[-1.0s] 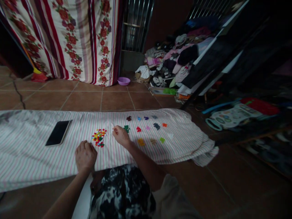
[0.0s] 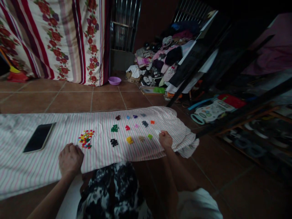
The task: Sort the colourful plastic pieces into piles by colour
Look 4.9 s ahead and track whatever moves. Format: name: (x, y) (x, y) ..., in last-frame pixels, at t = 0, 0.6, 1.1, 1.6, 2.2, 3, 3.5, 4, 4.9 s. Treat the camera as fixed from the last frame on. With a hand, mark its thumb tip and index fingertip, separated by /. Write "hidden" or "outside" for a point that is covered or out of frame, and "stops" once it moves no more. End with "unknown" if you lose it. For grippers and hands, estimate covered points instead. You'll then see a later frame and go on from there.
small white plastic piece: hidden hidden hidden (93, 136) (95, 135) (131, 131) (148, 132) (161, 132) hidden
right hand: (162, 134)/(161, 133) (160, 133)/(159, 131) (119, 134)/(116, 132) (93, 137)/(94, 135) (95, 137)/(94, 137) (128, 133)/(128, 131) unknown

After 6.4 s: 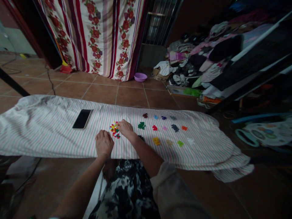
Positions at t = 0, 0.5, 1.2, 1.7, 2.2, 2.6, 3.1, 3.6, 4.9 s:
small lime green plastic piece: hidden (117, 125) (154, 139) (185, 147) (184, 147) hidden hidden hidden hidden
right hand: (118, 126)/(117, 126) (118, 125)/(117, 126) (154, 142)/(152, 139) (188, 150)/(185, 148) (186, 151)/(183, 146) (186, 150)/(183, 145) (189, 147)/(187, 144) (142, 137)/(137, 135) (124, 124)/(121, 124)

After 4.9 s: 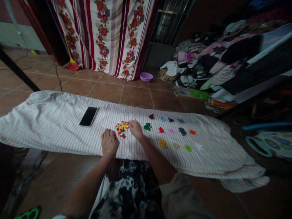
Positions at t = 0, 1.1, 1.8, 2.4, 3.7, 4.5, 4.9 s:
small lime green plastic piece: hidden (128, 127) (130, 133) hidden (192, 151) hidden hidden
right hand: (130, 124)/(126, 123) (128, 128)/(127, 127) (130, 134)/(129, 131) unknown

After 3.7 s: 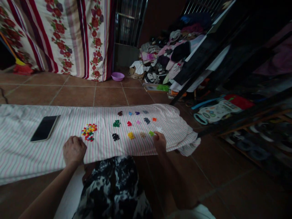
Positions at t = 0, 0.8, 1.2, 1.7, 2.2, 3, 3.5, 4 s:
right hand: (157, 136)/(154, 133) (151, 135)/(149, 133) (115, 136)/(111, 134) (94, 136)/(89, 134) (95, 140)/(90, 138) (97, 137)/(94, 136) (97, 138)/(93, 136) unknown

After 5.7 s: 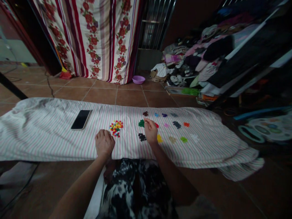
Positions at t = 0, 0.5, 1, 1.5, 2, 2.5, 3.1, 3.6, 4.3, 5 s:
small dark green plastic piece: hidden hidden (119, 129) (126, 123) (146, 123) (144, 122) hidden hidden hidden hidden
right hand: (145, 123)/(143, 119) (121, 132)/(117, 129) (120, 131)/(119, 130) (128, 125)/(125, 124) (149, 124)/(145, 122) (147, 125)/(143, 121) (148, 126)/(144, 120) (132, 125)/(128, 123) (118, 123)/(115, 123) (118, 122)/(116, 122)

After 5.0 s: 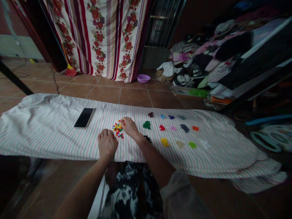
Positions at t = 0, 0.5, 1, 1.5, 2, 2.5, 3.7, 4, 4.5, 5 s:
small lime green plastic piece: (120, 122) (134, 123) (190, 141) (198, 148) (198, 147) (200, 148) hidden hidden hidden hidden
right hand: (123, 123)/(120, 123) (135, 125)/(133, 124) (193, 143)/(191, 140) (200, 153)/(198, 147) (200, 153)/(198, 147) (203, 153)/(200, 149) (167, 143)/(166, 137) (164, 146)/(165, 137) (162, 145)/(162, 139) (158, 142)/(159, 136)

